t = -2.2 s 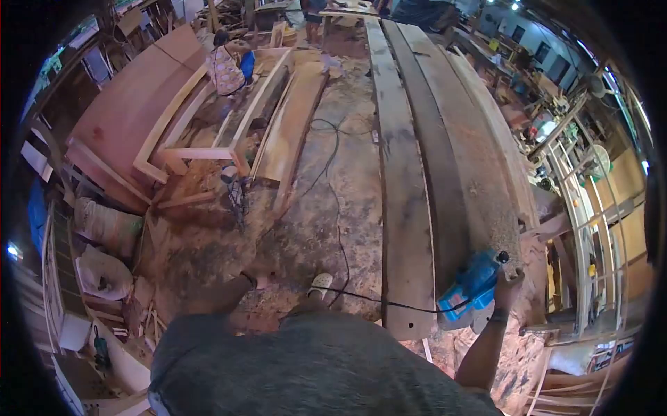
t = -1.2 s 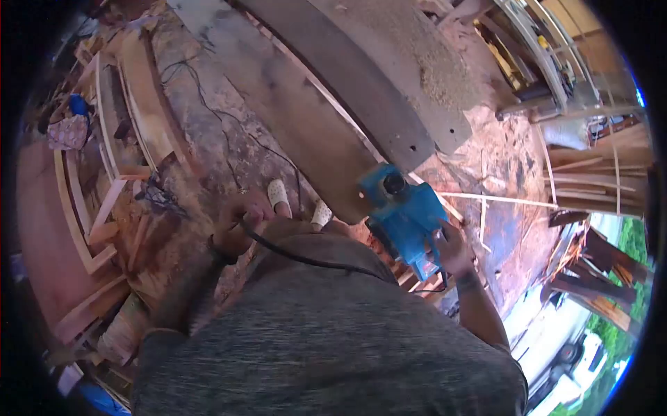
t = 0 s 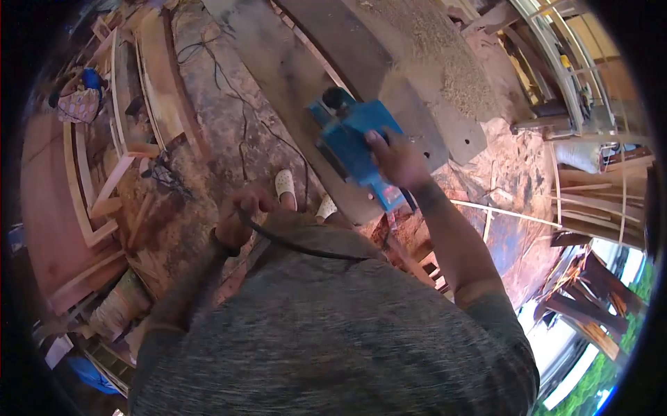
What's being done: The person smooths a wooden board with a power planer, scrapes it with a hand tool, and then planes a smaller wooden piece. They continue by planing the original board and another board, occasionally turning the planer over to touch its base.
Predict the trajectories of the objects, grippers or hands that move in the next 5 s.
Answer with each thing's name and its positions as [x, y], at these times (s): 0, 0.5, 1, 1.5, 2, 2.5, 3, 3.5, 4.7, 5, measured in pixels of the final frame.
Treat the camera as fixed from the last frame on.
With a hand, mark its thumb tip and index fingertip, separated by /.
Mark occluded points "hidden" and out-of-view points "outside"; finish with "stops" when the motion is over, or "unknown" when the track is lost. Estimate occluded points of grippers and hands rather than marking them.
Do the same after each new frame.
blue power planer: [357, 144] [391, 232] [343, 170] [346, 189] [389, 253] [369, 228] [298, 141] [388, 243] [394, 218] [384, 190]
black power cord: [292, 246] [295, 233] [286, 232] [335, 146] [376, 255] [316, 246] [276, 244] [306, 251] [326, 246] [330, 247]
left hand: [251, 199]/[268, 210] [275, 193]/[278, 207] [257, 176]/[265, 189] [325, 141]/[326, 120] [366, 245]/[379, 215] [313, 239]/[309, 224] [245, 231]/[248, 220] [284, 238]/[282, 232] [310, 235]/[300, 225] [321, 239]/[315, 230]
right hand: [371, 132]/[376, 146] [407, 263]/[411, 245] [353, 175]/[361, 181] [355, 202]/[359, 194] [401, 284]/[406, 265] [383, 263]/[386, 240] [291, 136]/[308, 141] [405, 278]/[409, 260] [418, 246]/[418, 230] [404, 203]/[403, 210]

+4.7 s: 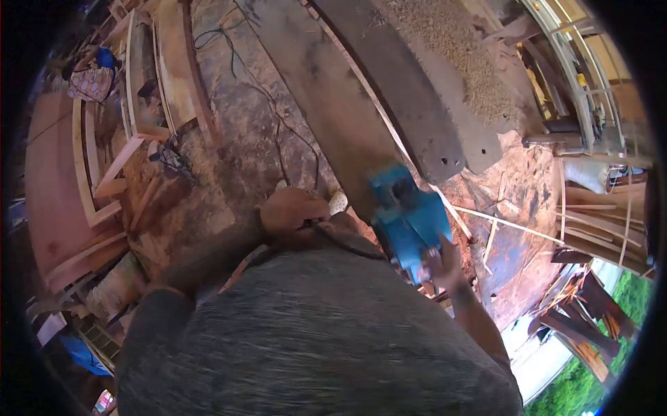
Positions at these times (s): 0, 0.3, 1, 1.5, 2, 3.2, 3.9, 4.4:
blue power planer: [409, 222] [402, 193] [349, 106] [420, 206] [365, 115] [354, 151] [372, 193] [367, 198]
black power cord: [342, 244] [346, 246] [353, 250] [366, 238] [342, 229] [324, 246] [332, 253] [327, 243]
left hand: [326, 232]/[316, 222] [337, 238]/[332, 227] [334, 235]/[332, 224] [355, 233]/[345, 217] [317, 215]/[324, 203] [310, 239]/[311, 224] [317, 255]/[319, 233] [310, 244]/[319, 227]
right hand: [430, 251]/[430, 235] [421, 208]/[419, 214] [355, 91]/[363, 108] [439, 229]/[439, 221] [381, 105]/[389, 115] [368, 149]/[374, 161] [391, 216]/[393, 204] [384, 220]/[383, 213]

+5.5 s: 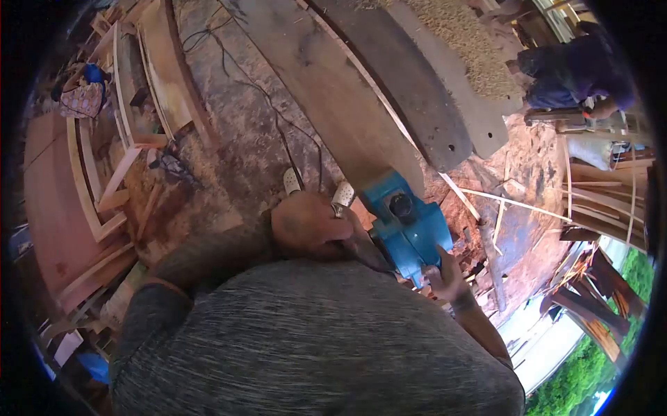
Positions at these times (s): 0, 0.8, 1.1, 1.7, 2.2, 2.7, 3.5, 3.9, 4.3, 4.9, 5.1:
blue power planer: [407, 229] [294, 85] [364, 148] [400, 172] [316, 70] [434, 212] [361, 89] [345, 82] [424, 221] [346, 119] [312, 84]
black power cord: [360, 258] [338, 235] [358, 242] [371, 230] [362, 227] [383, 234] [360, 215] [367, 228] [378, 249] [342, 234] [352, 237]
left hand: [343, 251]/[345, 238] [311, 221]/[299, 212] [335, 227]/[330, 216] [340, 220]/[341, 209] [342, 221]/[328, 211] [353, 221]/[354, 209] [330, 214]/[324, 202] [336, 224]/[332, 212] [349, 243]/[351, 229] [318, 236]/[312, 219] [319, 238]/[311, 226]
right hand: [429, 269]/[436, 245] [287, 63]/[302, 74] [375, 152]/[383, 155] [418, 186]/[417, 185] [312, 39]/[322, 60] [457, 244]/[457, 224] [369, 80]/[374, 85] [348, 55]/[355, 74] [447, 254]/[446, 233] [353, 103]/[364, 117] [306, 55]/[317, 73]

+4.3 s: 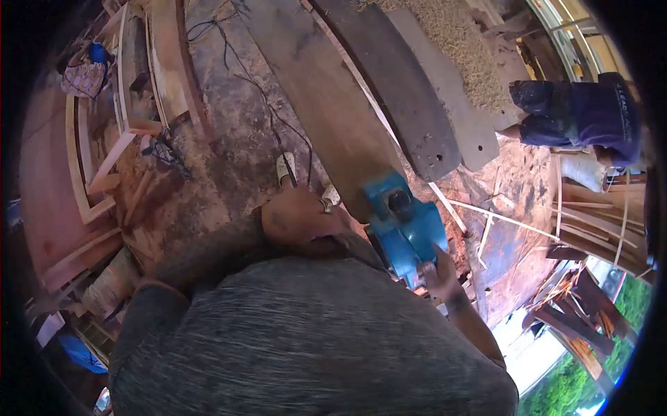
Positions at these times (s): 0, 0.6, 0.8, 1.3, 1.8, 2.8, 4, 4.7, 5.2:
blue power planer: [405, 229] [333, 121] [303, 84] [390, 231] [346, 176] [386, 237] [349, 200] [327, 174] [280, 82]
black power cord: [354, 252] [310, 236] [326, 244] [339, 258] [310, 241] [325, 264] [274, 202] [319, 245] [309, 221]
left hand: [325, 243]/[328, 230] [295, 234]/[289, 216] [296, 236]/[289, 224] [318, 243]/[317, 230] [298, 237]/[293, 222] [306, 257]/[305, 242] [291, 250]/[298, 247] [298, 246]/[300, 244] [267, 238]/[270, 233]
right hand: [426, 263]/[426, 242] [341, 106]/[351, 120] [300, 54]/[309, 73] [410, 272]/[413, 251] [357, 196]/[360, 190] [406, 277]/[410, 256] [369, 226]/[374, 210] [342, 184]/[344, 192] [275, 50]/[287, 61]

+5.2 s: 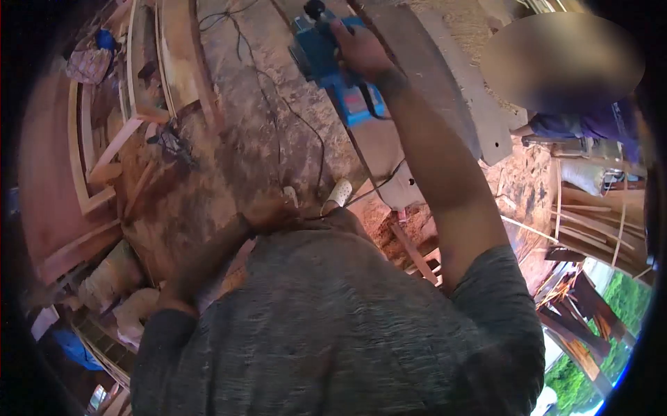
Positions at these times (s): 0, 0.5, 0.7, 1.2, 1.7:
blue power planer: [329, 62] [481, 228] [488, 244] [481, 246] [444, 258]
black power cord: [349, 203] [370, 224] [408, 230] stops
left hand: [297, 222]/[299, 218] [315, 204]/[321, 198] [382, 198]/[400, 186] [391, 138]/[408, 106] [342, 50]/[358, 21]
right hand: [330, 31]/[336, 44] [516, 215]/[515, 206] [521, 236]/[517, 232] [519, 244]/[515, 236] [491, 276]/[487, 270]

